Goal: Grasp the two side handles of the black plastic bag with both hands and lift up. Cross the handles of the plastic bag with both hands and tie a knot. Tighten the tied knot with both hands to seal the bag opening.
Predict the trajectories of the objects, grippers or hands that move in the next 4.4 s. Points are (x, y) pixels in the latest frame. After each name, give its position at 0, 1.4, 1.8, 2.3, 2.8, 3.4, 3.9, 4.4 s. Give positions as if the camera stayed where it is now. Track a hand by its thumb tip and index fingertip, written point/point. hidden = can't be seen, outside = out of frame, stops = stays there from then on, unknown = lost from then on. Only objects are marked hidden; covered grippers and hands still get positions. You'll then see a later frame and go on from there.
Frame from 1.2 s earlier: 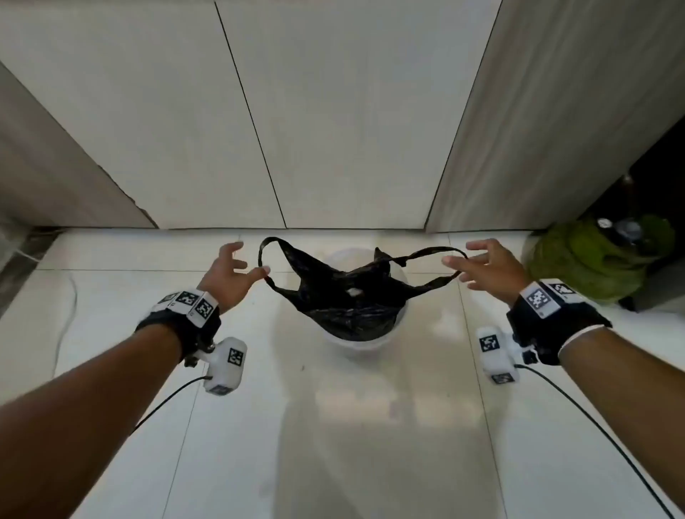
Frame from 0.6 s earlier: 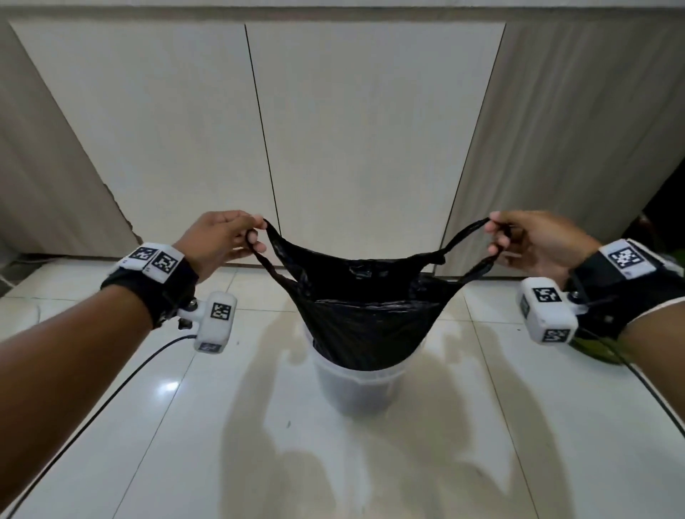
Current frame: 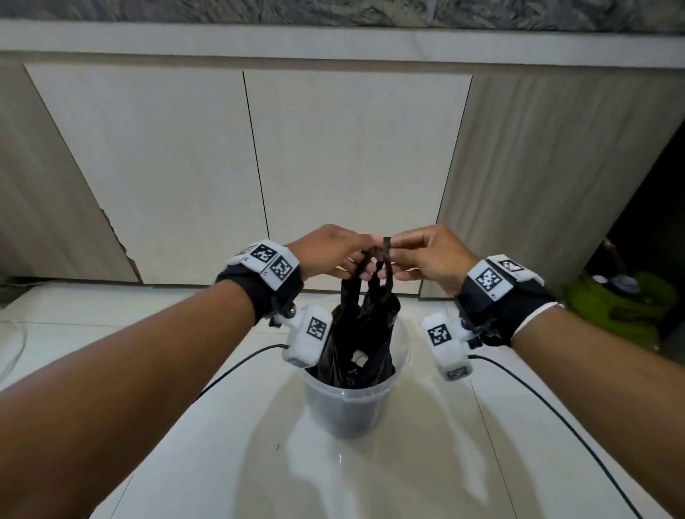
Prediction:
left hand: (382, 233)/(381, 257) (304, 222)/(345, 246) (341, 231)/(363, 217) (277, 285)/(280, 307) (305, 330)/(320, 308) (360, 283)/(364, 253) (355, 281)/(357, 279) (294, 300)/(287, 303)
right hand: (392, 255)/(382, 251) (445, 257)/(408, 270) (398, 275)/(384, 222) (443, 307)/(437, 302) (437, 327)/(418, 313) (359, 299)/(355, 271) (373, 293)/(371, 280) (409, 314)/(413, 315)

